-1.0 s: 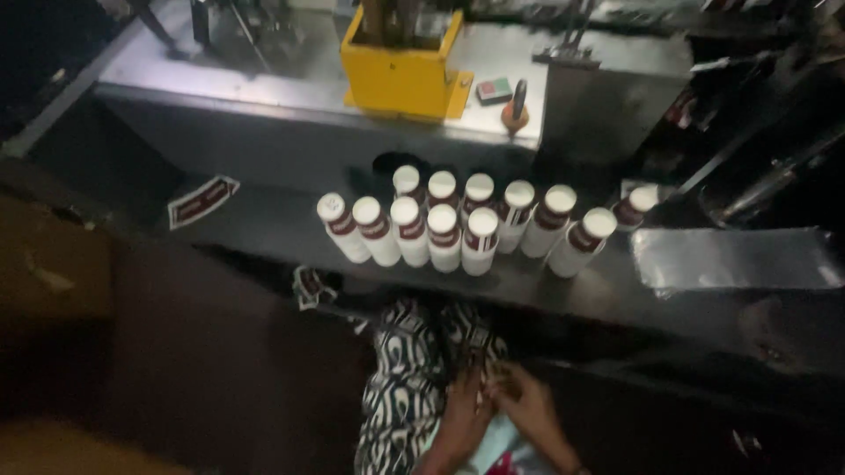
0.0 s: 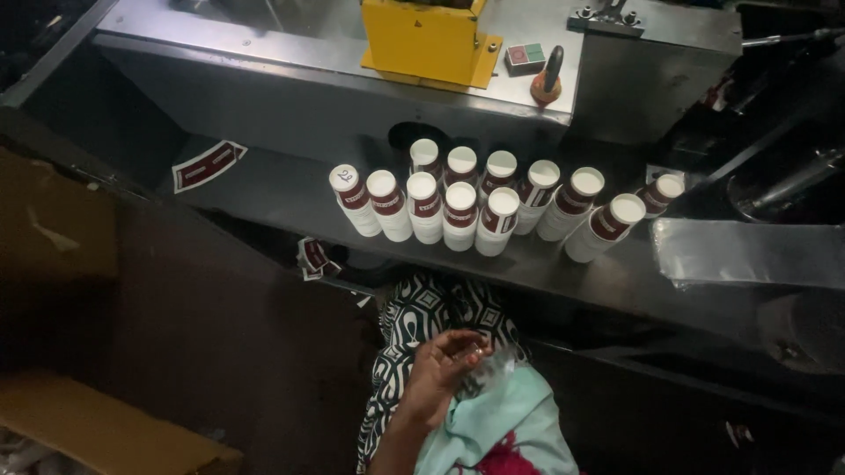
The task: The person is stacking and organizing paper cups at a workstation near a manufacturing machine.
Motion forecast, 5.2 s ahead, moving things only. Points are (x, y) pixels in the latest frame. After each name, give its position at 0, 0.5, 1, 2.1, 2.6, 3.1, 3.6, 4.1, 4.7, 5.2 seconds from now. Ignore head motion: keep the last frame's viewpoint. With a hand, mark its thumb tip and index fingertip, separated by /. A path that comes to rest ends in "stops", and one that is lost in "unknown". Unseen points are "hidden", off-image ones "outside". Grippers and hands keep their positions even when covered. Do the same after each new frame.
stack of white and maroon paper cups: (605, 227) (605, 227) (605, 227) (605, 227) (605, 227) (605, 227) (605, 227) (605, 227) (510, 384) (543, 360)
clear plastic sleeve: (488, 371) (487, 374) (495, 367) (488, 361) (505, 348) (522, 373) (547, 387) (604, 228) (517, 366) (539, 359)
left hand: (478, 356)/(478, 338) (471, 358)/(466, 330) (488, 382)/(485, 375) (513, 382)/(496, 367) (522, 386)/(525, 373) (525, 382)/(523, 370) (541, 354)/(543, 355) (585, 227)/(582, 225) (540, 313)/(547, 308) (519, 344)/(528, 325)

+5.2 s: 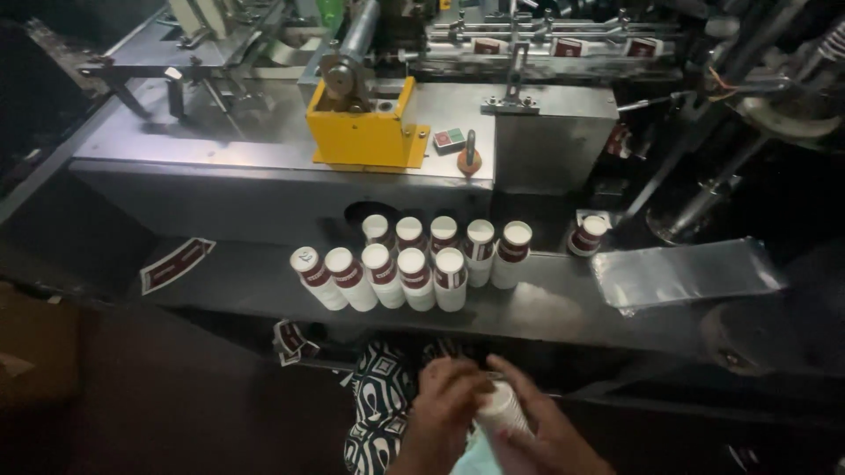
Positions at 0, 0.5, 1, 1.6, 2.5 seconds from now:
clear plastic sleeve: hidden hidden (676, 269) (478, 391) (469, 400)
right hand: (498, 433)/(490, 367) (604, 297)/(605, 294) (661, 270)/(663, 282) (496, 394)/(489, 384) (482, 399)/(470, 364)

